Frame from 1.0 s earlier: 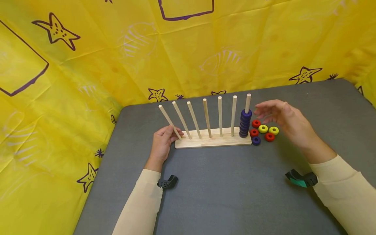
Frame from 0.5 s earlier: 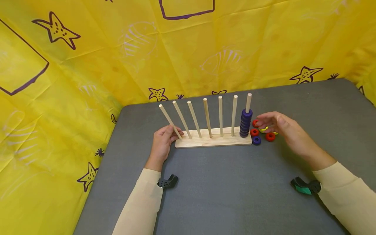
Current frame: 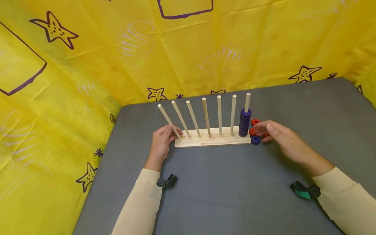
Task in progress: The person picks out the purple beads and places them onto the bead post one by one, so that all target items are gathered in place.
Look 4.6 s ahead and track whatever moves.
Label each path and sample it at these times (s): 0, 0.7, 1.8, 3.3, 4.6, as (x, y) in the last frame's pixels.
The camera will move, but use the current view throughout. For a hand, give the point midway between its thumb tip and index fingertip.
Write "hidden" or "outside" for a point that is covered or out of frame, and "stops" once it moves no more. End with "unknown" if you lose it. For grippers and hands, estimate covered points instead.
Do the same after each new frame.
purple ring bead: (256, 140) (256, 140) (251, 147) (254, 143) (261, 130)
right hand: (259, 127) (250, 139) (248, 151) (250, 146) (258, 134)

